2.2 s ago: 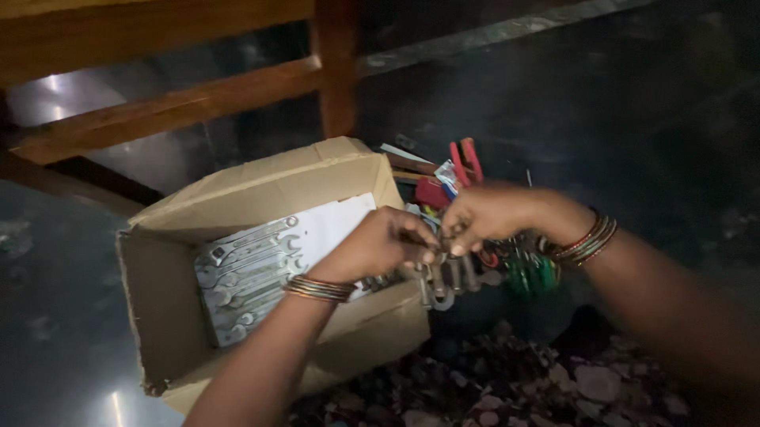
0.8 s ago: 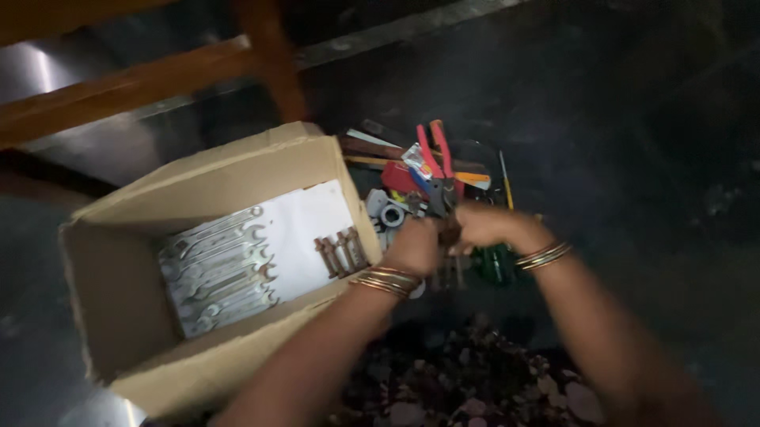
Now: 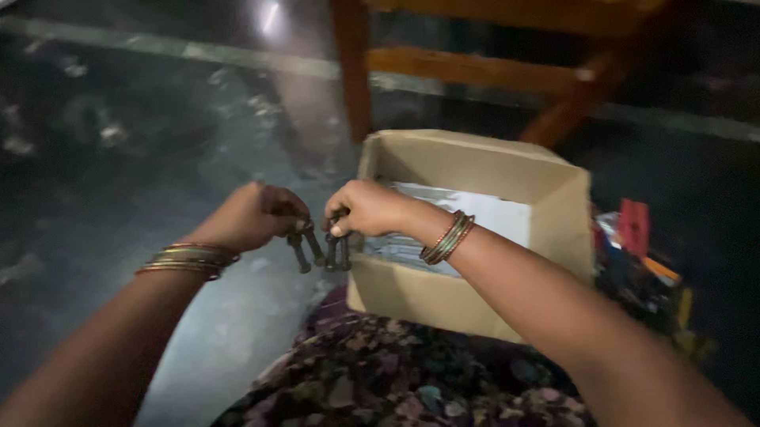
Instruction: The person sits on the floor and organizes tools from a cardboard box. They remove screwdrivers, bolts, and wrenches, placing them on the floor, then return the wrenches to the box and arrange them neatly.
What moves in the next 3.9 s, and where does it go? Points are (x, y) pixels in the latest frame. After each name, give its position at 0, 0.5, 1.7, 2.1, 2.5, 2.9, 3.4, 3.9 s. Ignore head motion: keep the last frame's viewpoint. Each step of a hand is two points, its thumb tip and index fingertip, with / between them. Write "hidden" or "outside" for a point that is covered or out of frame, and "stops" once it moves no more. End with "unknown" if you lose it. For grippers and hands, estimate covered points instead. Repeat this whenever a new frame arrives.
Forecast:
pair of steel bolts: (305, 246) (303, 265) (291, 261) (298, 256) stops
pair of steel bolts: (337, 248) (322, 253) stops
pair of rusty bolts: (508, 271) (508, 271) (508, 271) (508, 271) (501, 275) (478, 231) (287, 229) (292, 270)
left hand: (302, 226)/(308, 217) (301, 253)/(304, 248) (293, 257)/(293, 240) (324, 288)/(330, 270) (323, 309)/(325, 294) (321, 270)/(326, 268) (303, 241)/(309, 238) (301, 278)/(298, 277)
right hand: (334, 236)/(326, 225) (321, 242)/(318, 245) (496, 218)/(491, 217) (497, 266)/(517, 258) (487, 267)/(499, 260) (471, 216)/(476, 213) (275, 231)/(282, 221) (328, 202)/(329, 191)

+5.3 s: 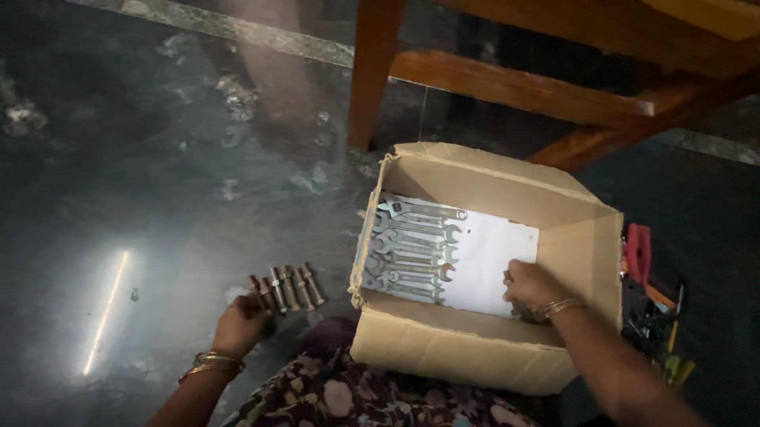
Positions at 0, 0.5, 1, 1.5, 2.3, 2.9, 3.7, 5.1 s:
pair of dark rusty bolts: (521, 304) (423, 216) (223, 276) (242, 290) (238, 293) (232, 301) stops
adjustable wrench: (422, 210) (422, 210) (422, 210) (422, 210) (422, 210) (417, 211) (369, 234) (288, 233)
left hand: (267, 313)/(254, 305) (309, 268)/(307, 239) (253, 285)/(252, 278) (262, 301)/(254, 298) (255, 310)/(226, 309) (243, 294)/(210, 280) (280, 223)/(312, 226) (257, 238)/(253, 236)
right hand: (506, 298)/(513, 285) (422, 239)/(428, 220) (295, 252)/(299, 213) (412, 213)/(411, 198) (438, 220)/(436, 216) (441, 229)/(439, 222) (410, 252)/(412, 230) (439, 230)/(437, 229)

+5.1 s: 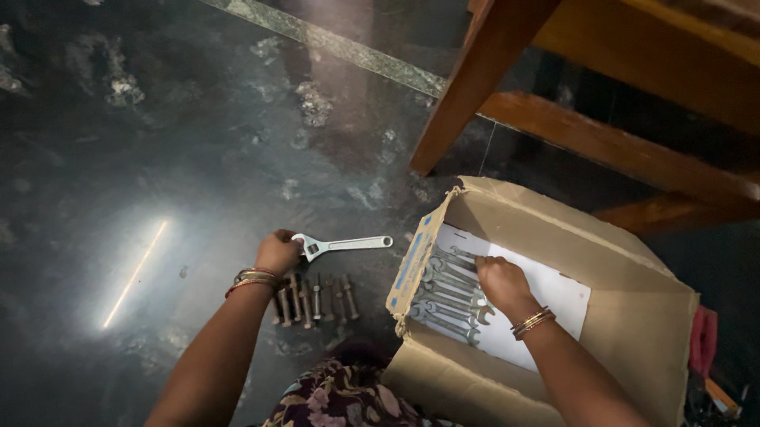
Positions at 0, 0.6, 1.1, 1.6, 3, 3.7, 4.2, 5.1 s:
adjustable wrench: (340, 246) (347, 221) stops
large silver open-end wrench: (461, 266) (477, 278) (444, 259) (347, 219) (356, 258) (368, 260) stops
medium silver open-end wrench: (454, 283) (454, 283) (454, 283) (454, 283) (454, 283) (455, 284) (469, 254) (338, 258)
left hand: (301, 240)/(297, 237) (301, 244)/(296, 235) (347, 226)/(361, 228) (296, 221)/(302, 223) (307, 268)/(303, 262) (314, 258)/(308, 251) (365, 223)/(383, 232) (301, 252)/(307, 253)
right hand: (486, 271)/(484, 269) (498, 294)/(497, 286) (480, 273)/(476, 257) (455, 233)/(458, 200) (477, 281)/(481, 279) (472, 299)/(475, 286) (500, 273)/(498, 260) (457, 249)/(469, 211)

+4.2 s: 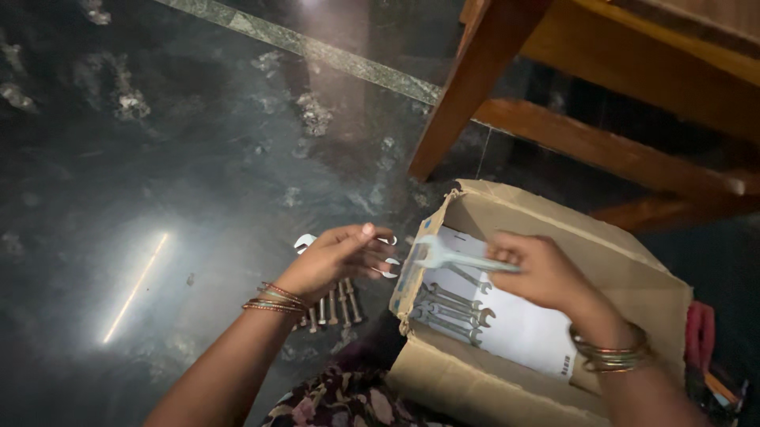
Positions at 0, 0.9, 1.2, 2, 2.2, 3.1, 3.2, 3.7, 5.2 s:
medium silver open-end wrench: (467, 260) (341, 266) (345, 252) (365, 258) (366, 258) (356, 254) (358, 252) (358, 245) (358, 245)
rusty open-end wrench: (457, 308) (457, 308) (457, 308) (457, 308) (457, 308) (448, 306) (449, 306) (472, 313) (354, 258)
left hand: (366, 231)/(383, 239) (305, 261)/(311, 261) (306, 248)/(308, 249) (328, 255)/(327, 248) (334, 265)/(330, 246) (322, 270)/(328, 247) (326, 269)/(330, 244) (314, 241)/(310, 226) (320, 257)/(324, 258)
right hand: (498, 278)/(496, 266) (455, 255)/(466, 218) (464, 262)/(475, 229) (471, 312)/(471, 312) (472, 313)/(472, 314) (471, 318)/(466, 311) (469, 318)/(463, 310) (479, 323)/(474, 312) (441, 245)/(439, 226)

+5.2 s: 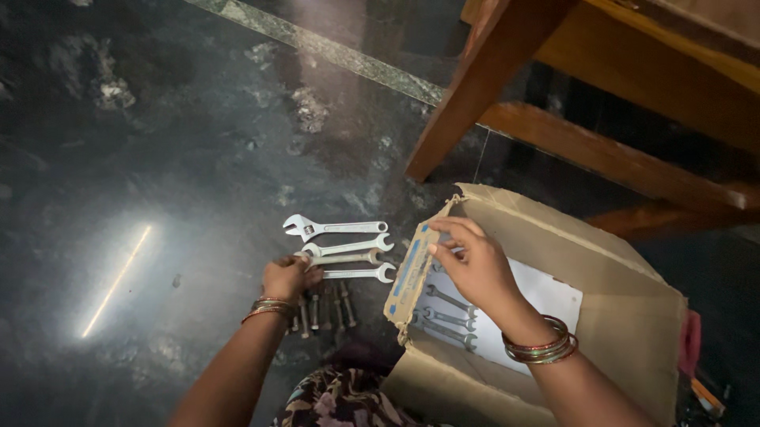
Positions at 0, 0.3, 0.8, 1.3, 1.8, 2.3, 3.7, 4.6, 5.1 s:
medium silver open-end wrench: (347, 248) (347, 248) (347, 248) (347, 248) (338, 226) (343, 226) (338, 242) stops
rusty open-end wrench: (341, 259) (344, 252) (356, 255) (358, 256) (347, 250) (352, 254) (344, 261) stops
small gray open-end wrench: (445, 331) (445, 331) (445, 331) (445, 331) (445, 331) (445, 331) (445, 331) (434, 323) (461, 330)
small silver open-end wrench: (455, 272) (455, 272) (455, 272) (455, 272) (455, 272) (455, 272) (455, 271) (471, 287) (480, 296)
left hand: (305, 257)/(309, 258) (309, 256)/(310, 262) (329, 265)/(317, 264) (325, 269)/(331, 262) (311, 258)/(318, 245) (321, 258)/(327, 243) (306, 274)/(318, 256) (308, 264)/(307, 253) (340, 270)/(342, 263)
right hand: (432, 247)/(430, 227) (431, 251)/(428, 229) (429, 256)/(427, 233) (446, 254)/(443, 233) (458, 261)/(455, 240) (460, 263)/(459, 244) (464, 282)/(468, 275) (458, 331)/(461, 322) (477, 323)/(475, 316)

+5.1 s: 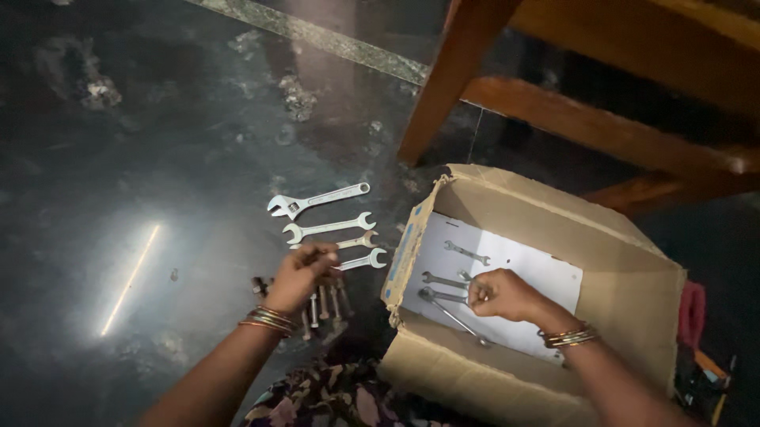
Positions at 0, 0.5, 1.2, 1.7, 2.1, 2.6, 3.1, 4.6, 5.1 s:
small gray open-end wrench: (455, 318) (437, 305) (396, 297) (311, 218) (318, 223) (326, 213) (322, 203) hidden (326, 220)
small silver open-end wrench: (471, 282) (456, 284) (428, 288) (440, 242) (439, 249) (437, 267) (432, 272) (389, 230) (325, 209)
left hand: (330, 257)/(333, 251) (328, 259)/(331, 258) (372, 273)/(392, 282) (282, 215)/(288, 217) (303, 229)/(298, 215) (312, 225)/(307, 215) (296, 210)/(303, 197) (345, 215)/(352, 219) (303, 223)/(303, 228)
right hand: (472, 311)/(470, 303) (453, 316)/(453, 305) (437, 311)/(434, 307) (425, 253)/(420, 242) (431, 268)/(425, 256) (427, 282)/(420, 271) (425, 289)/(420, 272) (430, 260)/(431, 216) (447, 261)/(446, 232)

